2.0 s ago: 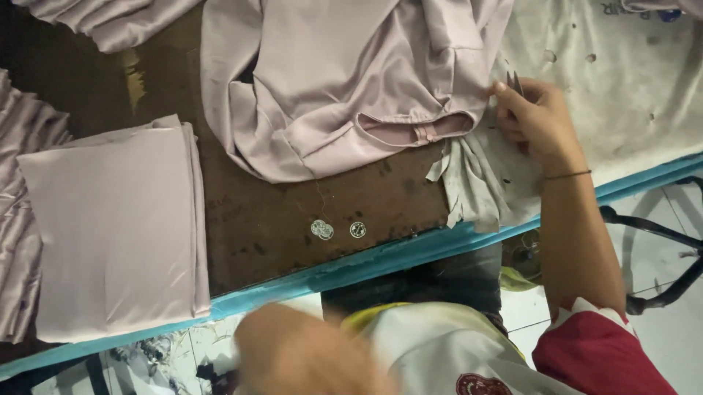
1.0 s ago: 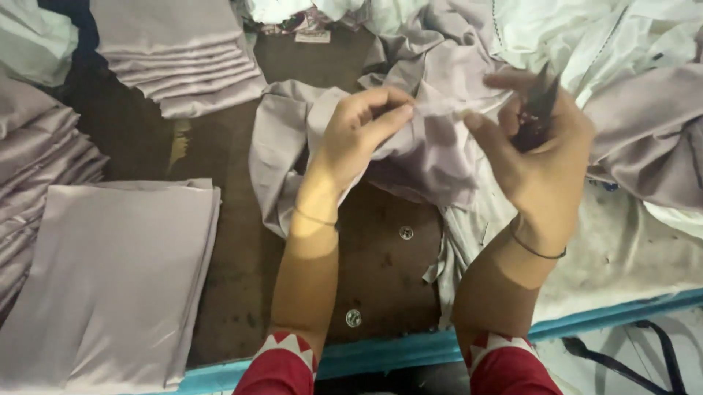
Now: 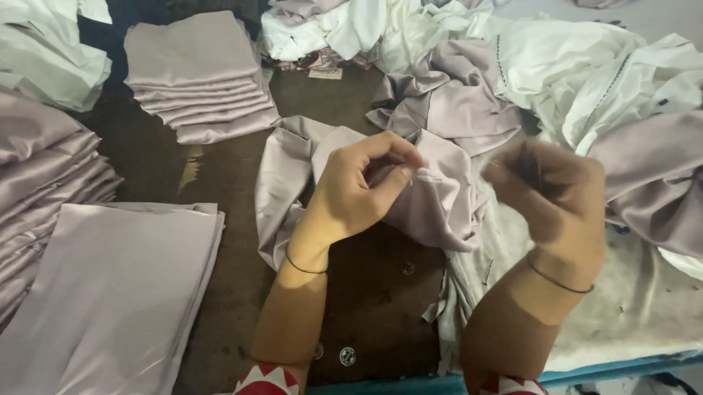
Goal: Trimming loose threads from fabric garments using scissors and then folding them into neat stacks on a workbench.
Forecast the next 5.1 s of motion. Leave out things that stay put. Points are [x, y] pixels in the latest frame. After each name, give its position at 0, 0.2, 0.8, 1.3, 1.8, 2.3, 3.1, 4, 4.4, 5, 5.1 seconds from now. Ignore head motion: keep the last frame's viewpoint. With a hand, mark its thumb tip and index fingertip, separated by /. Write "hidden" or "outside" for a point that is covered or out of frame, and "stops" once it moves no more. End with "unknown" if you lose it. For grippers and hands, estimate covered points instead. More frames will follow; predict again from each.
metal thread snips: [533, 176] [526, 175] [506, 173] [497, 173] [488, 181] [495, 179] [493, 170] [485, 178] [511, 187] [498, 183] [500, 186]
left hand: [407, 172]/[420, 170] [414, 169]/[423, 164] [428, 178]/[430, 184] [417, 158]/[431, 165] [422, 167]/[439, 186] [421, 164]/[438, 178] [429, 164]/[425, 195] [422, 159]/[406, 201] [419, 155]/[431, 180] [426, 156]/[433, 177] [421, 155]/[428, 174]
right hand: [498, 170]/[489, 187] [506, 163]/[481, 183] [456, 174]/[466, 174] [469, 169]/[472, 131] [453, 187]/[469, 158] [465, 188]/[487, 150] [460, 155]/[462, 165] [464, 165]/[463, 174] [457, 167]/[461, 154] [453, 178]/[459, 174] [444, 191]/[467, 160]

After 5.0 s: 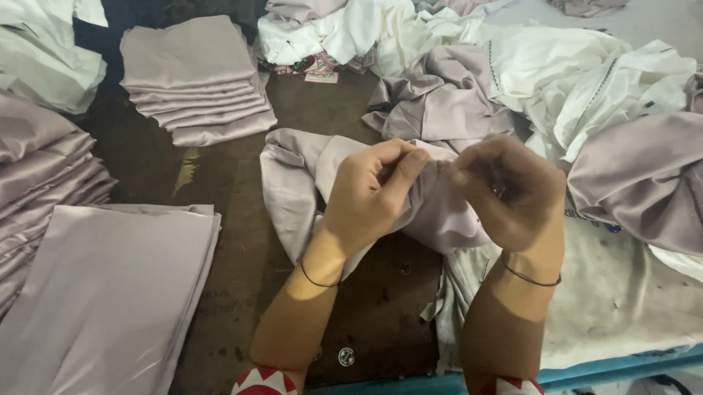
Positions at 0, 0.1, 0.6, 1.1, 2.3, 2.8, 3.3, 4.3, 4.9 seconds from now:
mauve satin blouse: [417, 206] [415, 206] [420, 209] [415, 208] [417, 208] [412, 203] [398, 196] [401, 201] [406, 204]
metal thread snips: [494, 179] [497, 182] [497, 183] [495, 184] [501, 169] [486, 173] [480, 175] [469, 178] [471, 187]
left hand: [424, 153]/[431, 174] [420, 152]/[426, 171] [430, 159]/[426, 193] [425, 154]/[430, 177] [431, 159]/[438, 166] [421, 144]/[431, 159] [403, 138]/[417, 146] [413, 149]/[425, 151] [417, 160]/[428, 162]
right hand: [450, 175]/[457, 171] [442, 188]/[464, 157] [452, 167]/[457, 172] [448, 177]/[451, 164] [452, 162]/[458, 150] [441, 161]/[450, 167] [452, 173]/[470, 129] [449, 176]/[466, 163] [444, 190]/[462, 175]

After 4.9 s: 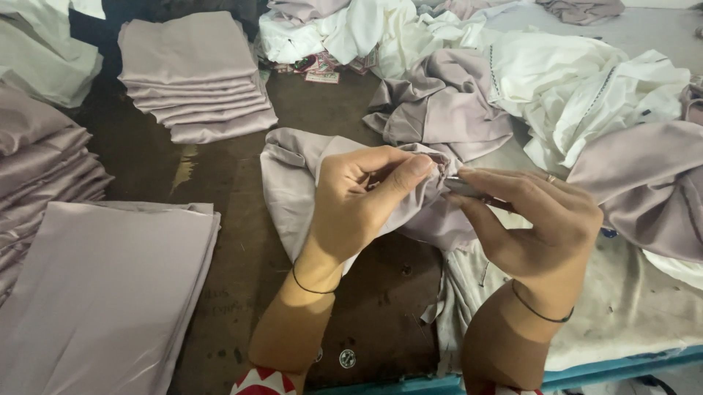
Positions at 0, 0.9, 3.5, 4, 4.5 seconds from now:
mauve satin blouse: [413, 208] [415, 219] [434, 195] [426, 198] [406, 206]
metal thread snips: [477, 192] [498, 199] hidden hidden hidden
left hand: [426, 164]/[435, 167] [434, 168]/[444, 172] [415, 163]/[426, 162] [402, 154]/[420, 155] [406, 161]/[409, 159]
right hand: [450, 194]/[468, 180] [441, 200]/[457, 157] unknown

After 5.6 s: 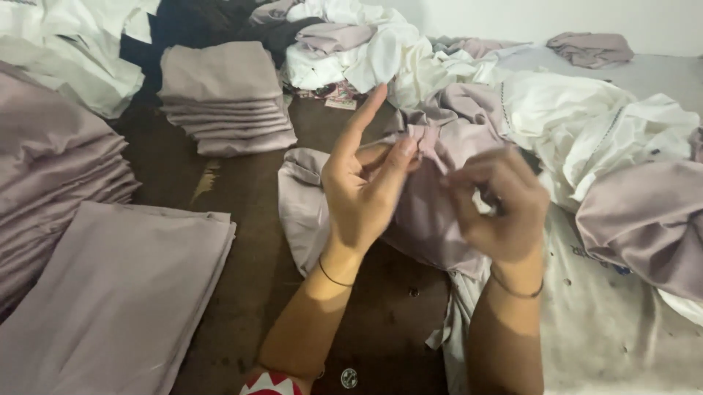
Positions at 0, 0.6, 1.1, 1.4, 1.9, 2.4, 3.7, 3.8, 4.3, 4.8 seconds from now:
mauve satin blouse: [417, 203] [438, 213] [434, 206] [436, 207] [438, 220] [437, 225] [437, 234] [438, 230] [439, 222] [445, 225]
metal thread snips: [490, 197] [510, 211] [519, 220] [519, 217] [520, 211] [490, 187] [534, 177] [537, 176] [517, 199] [508, 204]
left hand: [411, 143]/[383, 93] [446, 160]/[433, 115] [426, 151]/[416, 114] [423, 154]/[415, 118] [422, 158]/[420, 135] [446, 162]/[434, 130] [448, 207]/[452, 147] [445, 200]/[444, 136] [441, 186]/[427, 127] [442, 193]/[433, 131]
right hand: [459, 171]/[451, 183] [463, 186]/[474, 173] [473, 212]/[485, 204] [546, 179]/[529, 133] [466, 194]/[487, 187] [453, 199]/[456, 200] [538, 162]/[506, 143] [532, 173]/[526, 137] [496, 191]/[514, 182] [483, 199]/[504, 188]

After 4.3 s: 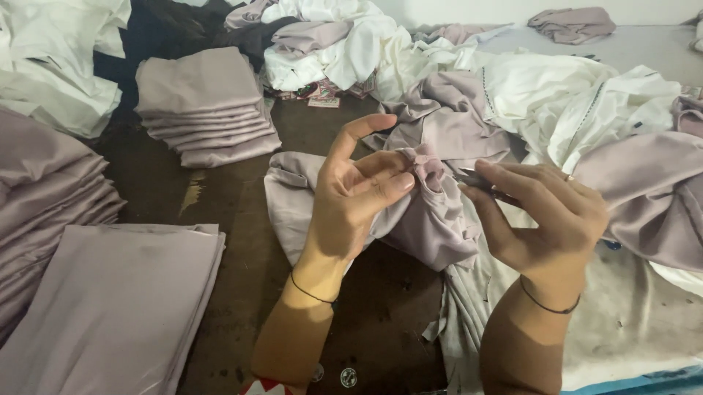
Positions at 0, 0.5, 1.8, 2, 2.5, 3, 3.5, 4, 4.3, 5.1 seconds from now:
mauve satin blouse: [412, 217] [418, 220] [415, 229] [418, 233] [411, 238] [427, 190] [439, 112] [414, 227] [401, 223] [420, 239]
metal thread snips: [487, 188] [478, 193] [480, 201] [504, 192] [444, 169] [558, 81] [629, 31] [540, 133] [524, 137] [500, 199]
left hand: [409, 182]/[392, 124] [411, 188]/[398, 127] [415, 194]/[404, 135] [417, 196]/[404, 134] [400, 216]/[409, 150] [393, 160]/[413, 110] [412, 114]/[428, 96] [406, 171]/[409, 155] [393, 160]/[399, 154] [425, 190]/[433, 149]
right hand: [466, 181]/[482, 171] [454, 190]/[473, 177] [462, 202]/[469, 183] [472, 194]/[491, 160] [433, 199]/[409, 129] [527, 98]/[531, 90] [565, 54]/[581, 64] [504, 121]/[493, 132] [498, 122]/[477, 116] [466, 198]/[476, 183]

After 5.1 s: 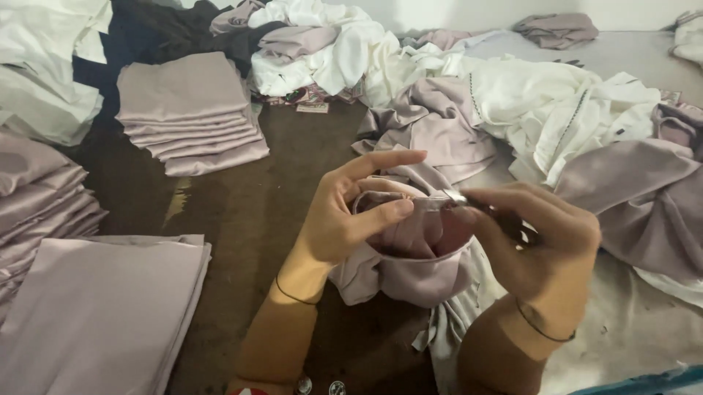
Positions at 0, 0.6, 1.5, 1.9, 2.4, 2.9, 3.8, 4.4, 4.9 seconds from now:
mauve satin blouse: [409, 255] [408, 260] [407, 261] [406, 263] [406, 262] [402, 262] [400, 243] [400, 255] [410, 260]
metal thread snips: [489, 213] [487, 227] [488, 231] [525, 223] [499, 223] [480, 215] [476, 177] [521, 204] [520, 196]
left hand: [413, 203]/[421, 162] [414, 206]/[424, 167] [418, 210]/[427, 176] [412, 207]/[423, 173] [412, 201]/[421, 170] [412, 198]/[416, 181] [374, 171]/[381, 174] [378, 189]/[381, 188] [383, 196]/[389, 192]
right hand: [454, 211]/[464, 196] [451, 237]/[463, 210] [454, 238]/[464, 215] [489, 218]/[490, 210] [456, 209]/[460, 212] [433, 214]/[441, 209] [445, 183]/[455, 175] [498, 221]/[493, 213] [501, 207]/[491, 210]

